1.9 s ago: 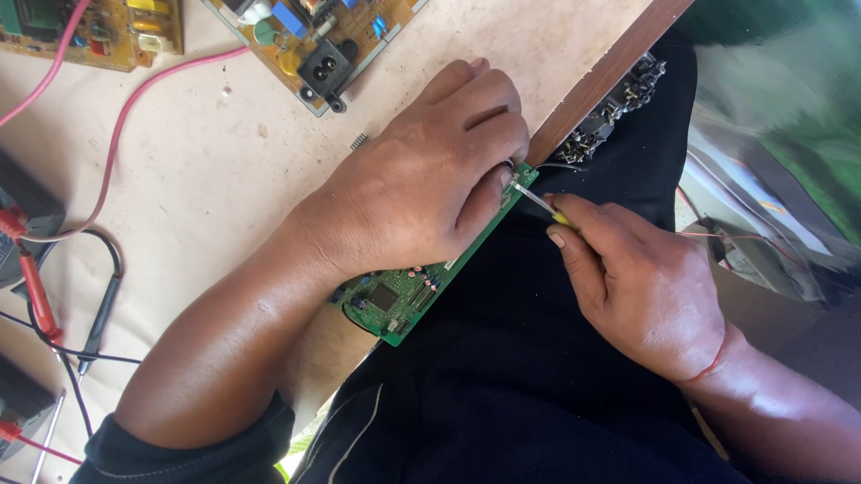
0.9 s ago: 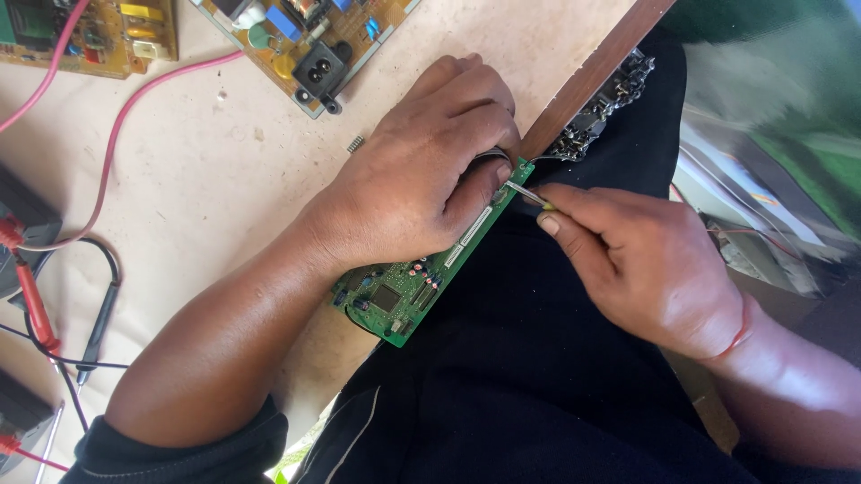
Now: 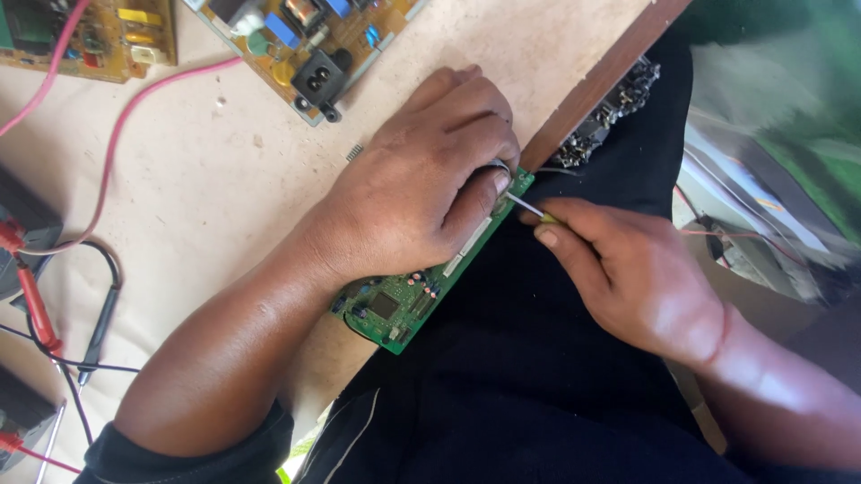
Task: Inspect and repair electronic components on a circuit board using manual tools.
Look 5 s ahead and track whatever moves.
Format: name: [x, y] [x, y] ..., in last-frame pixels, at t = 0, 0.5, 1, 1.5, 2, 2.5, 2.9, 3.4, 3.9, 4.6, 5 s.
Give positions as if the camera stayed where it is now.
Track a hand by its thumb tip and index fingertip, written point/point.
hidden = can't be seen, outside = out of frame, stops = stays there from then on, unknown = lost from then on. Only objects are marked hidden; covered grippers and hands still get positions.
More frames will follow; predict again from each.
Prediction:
yellow-handled screwdriver: [545, 216] [558, 210] [544, 203] [541, 205] [539, 206] [552, 208] [560, 202] [556, 201] [555, 204] [543, 204] [533, 199]
left hand: [499, 179]/[500, 174] [496, 176]/[504, 170] [492, 170]/[497, 172] [492, 176]/[499, 170] [489, 174]/[497, 171] [486, 172]/[500, 169] [489, 171]/[497, 173] [486, 167]/[497, 171] [479, 172]/[497, 172] [481, 173]/[499, 170] [482, 179]/[496, 175]
right hand: [551, 242]/[538, 214] [570, 223]/[560, 194] [551, 215]/[539, 186] [543, 219]/[538, 195] [545, 225]/[540, 193] [557, 223]/[555, 196] [570, 218]/[564, 189] [571, 206]/[555, 174] [566, 211]/[554, 179] [546, 218]/[545, 191] [525, 201]/[528, 183]

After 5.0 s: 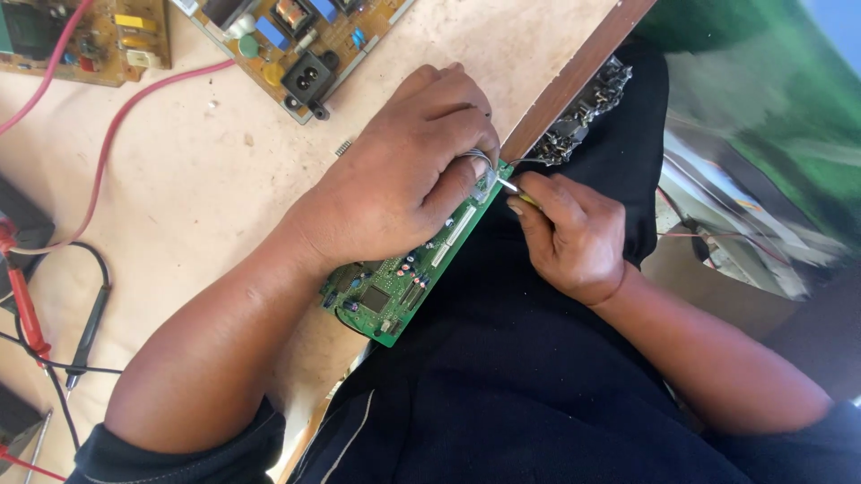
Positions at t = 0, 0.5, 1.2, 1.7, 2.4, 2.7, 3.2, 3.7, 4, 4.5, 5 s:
yellow-handled screwdriver: [523, 196] [525, 195] [644, 176] [601, 95] [532, 163] [530, 160] [527, 150] [536, 157] [530, 157] [531, 175] [535, 157]
green circuit board: [409, 261] [409, 255] [416, 246] [414, 244] [411, 228] [408, 225] [402, 220] [410, 223] [397, 225] [394, 245] [399, 234]
long grey ribbon cable: [476, 155] [474, 142] [451, 130] [442, 111] [305, 120] [216, 15] hidden hidden hidden hidden hidden
left hand: [471, 170]/[484, 165] [471, 157]/[481, 152] [475, 145]/[498, 141] [466, 125]/[484, 89] outside outside outside unknown
right hand: [517, 199]/[518, 181] [507, 198]/[515, 183] [557, 178]/[569, 128] [526, 96]/[551, 88] [469, 217]/[493, 141] [476, 217]/[485, 133] [473, 200]/[498, 149] [482, 206]/[492, 145] [469, 203]/[489, 138] [482, 202]/[486, 133] [492, 170]/[489, 140]

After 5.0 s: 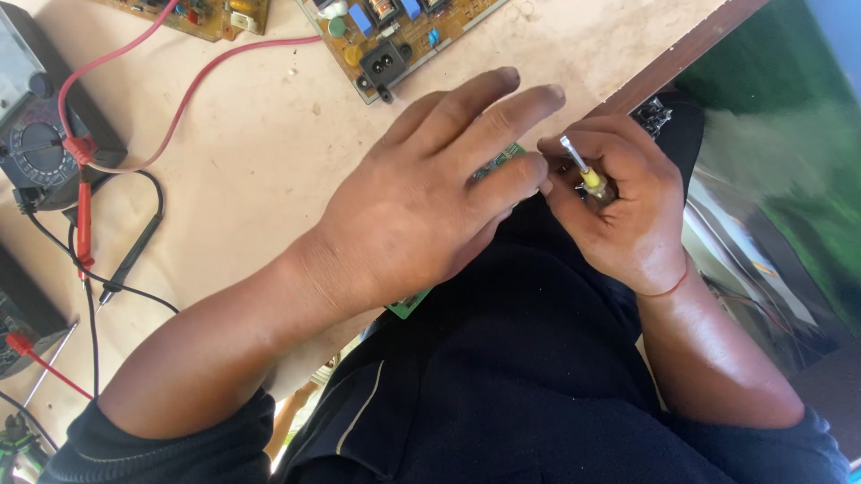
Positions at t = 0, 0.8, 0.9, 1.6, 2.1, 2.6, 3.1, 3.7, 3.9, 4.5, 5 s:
yellow-handled screwdriver: [591, 177] [563, 187] [562, 189] [594, 186] [566, 201] [541, 191] [520, 184] [516, 183] [517, 187] [516, 184] [515, 180]
green circuit board: [451, 222] [480, 208] [478, 208] [477, 232] [456, 222] [466, 216] [476, 205] stops
left hand: [508, 192]/[538, 149] [489, 221]/[502, 164] [490, 222]/[504, 164] [499, 178]/[495, 174] [478, 168]/[478, 142] [493, 163]/[485, 137] [489, 174]/[485, 150] [490, 174]/[486, 147] [491, 173]/[484, 147] [488, 171]/[494, 149] [491, 171]/[486, 154]
right hand: [545, 180]/[552, 152] [559, 185]/[528, 161] [555, 185]/[525, 163] [564, 202]/[573, 153] [588, 220]/[573, 191] [583, 213]/[552, 185] [563, 223]/[533, 189] [563, 217]/[529, 184] [559, 225]/[530, 187] stops

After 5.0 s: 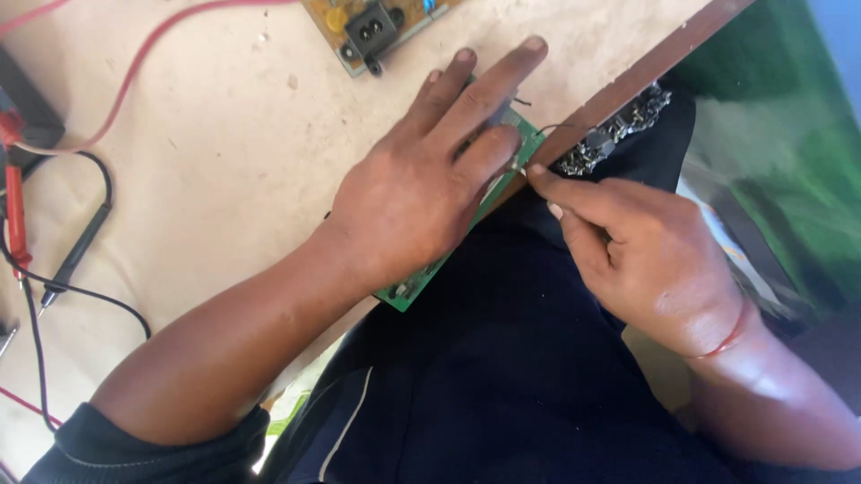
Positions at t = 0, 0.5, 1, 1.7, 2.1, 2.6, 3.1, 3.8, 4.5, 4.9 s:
left hand: [504, 165]/[502, 147] [511, 169]/[500, 145] [508, 163]/[497, 144] [508, 163]/[504, 128] [506, 156]/[499, 126] [504, 158]/[492, 131] [506, 158]/[493, 131] [495, 157]/[488, 137] [501, 157]/[492, 132] [514, 185]/[510, 152]

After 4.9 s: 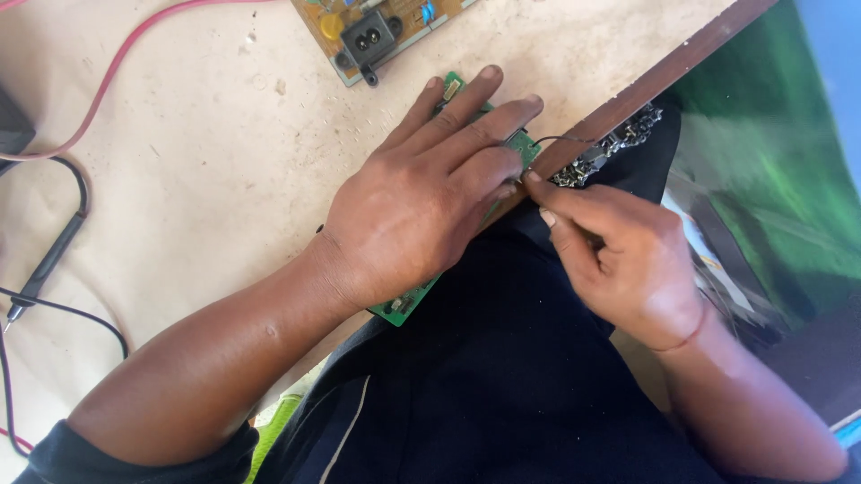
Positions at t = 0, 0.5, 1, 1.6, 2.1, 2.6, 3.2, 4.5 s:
green circuit board: [478, 218] [489, 207] [492, 211] [483, 204] [505, 195] [504, 201] [507, 197] [497, 203]
left hand: [516, 196]/[512, 162] [519, 191]/[515, 159] [515, 185]/[508, 162] [498, 190]/[508, 151] [508, 184]/[512, 150] [513, 185]/[508, 151] [516, 188]/[510, 148] [513, 176]/[500, 152]
right hand: [557, 217]/[535, 185] [554, 215]/[536, 183] [573, 234]/[547, 187] [577, 246]/[551, 197] [574, 228]/[542, 194] [564, 232]/[541, 190] [570, 234]/[549, 200] [563, 232]/[538, 192]

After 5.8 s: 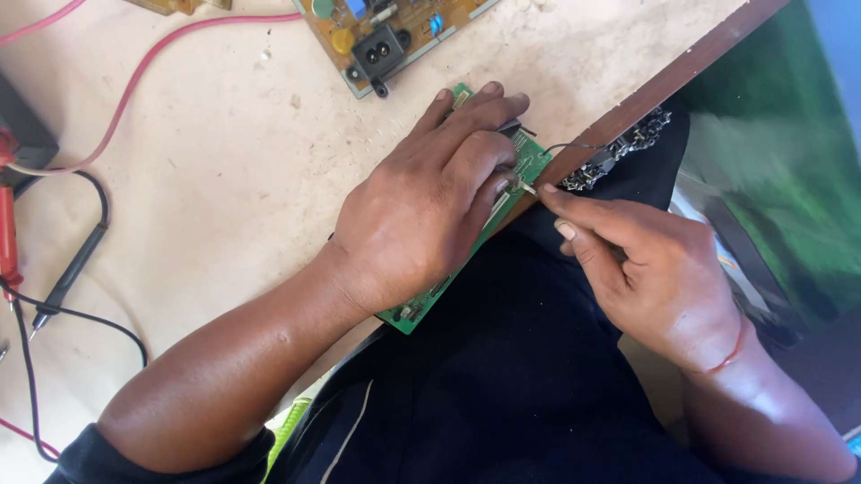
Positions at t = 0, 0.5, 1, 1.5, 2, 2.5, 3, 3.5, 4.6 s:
yellow-handled screwdriver: [531, 191] [533, 185] [533, 185] [544, 186] [528, 188] [673, 210] [591, 137] [678, 51] hidden
green circuit board: [492, 215] [497, 213] [497, 216] [500, 214] [500, 213] [482, 248] [460, 241] [455, 185] [428, 135]
short grey ribbon cable: [507, 175] [516, 175] [513, 174] [511, 174] [513, 179] [545, 176] [526, 134] [577, 97] hidden
left hand: [508, 184]/[500, 160] [510, 190]/[512, 161] [510, 189]/[512, 159] [507, 190]/[506, 162] [508, 187]/[506, 167] [530, 184]/[534, 166] [519, 127]/[518, 97] [479, 199]/[457, 60] [460, 210]/[484, 77]
right hand: [576, 237]/[553, 192] [571, 229]/[552, 190] [571, 229]/[551, 190] [571, 220]/[565, 189] [545, 223]/[543, 196] [616, 213]/[632, 169] [550, 141]/[572, 114] [628, 72]/[634, 36] outside

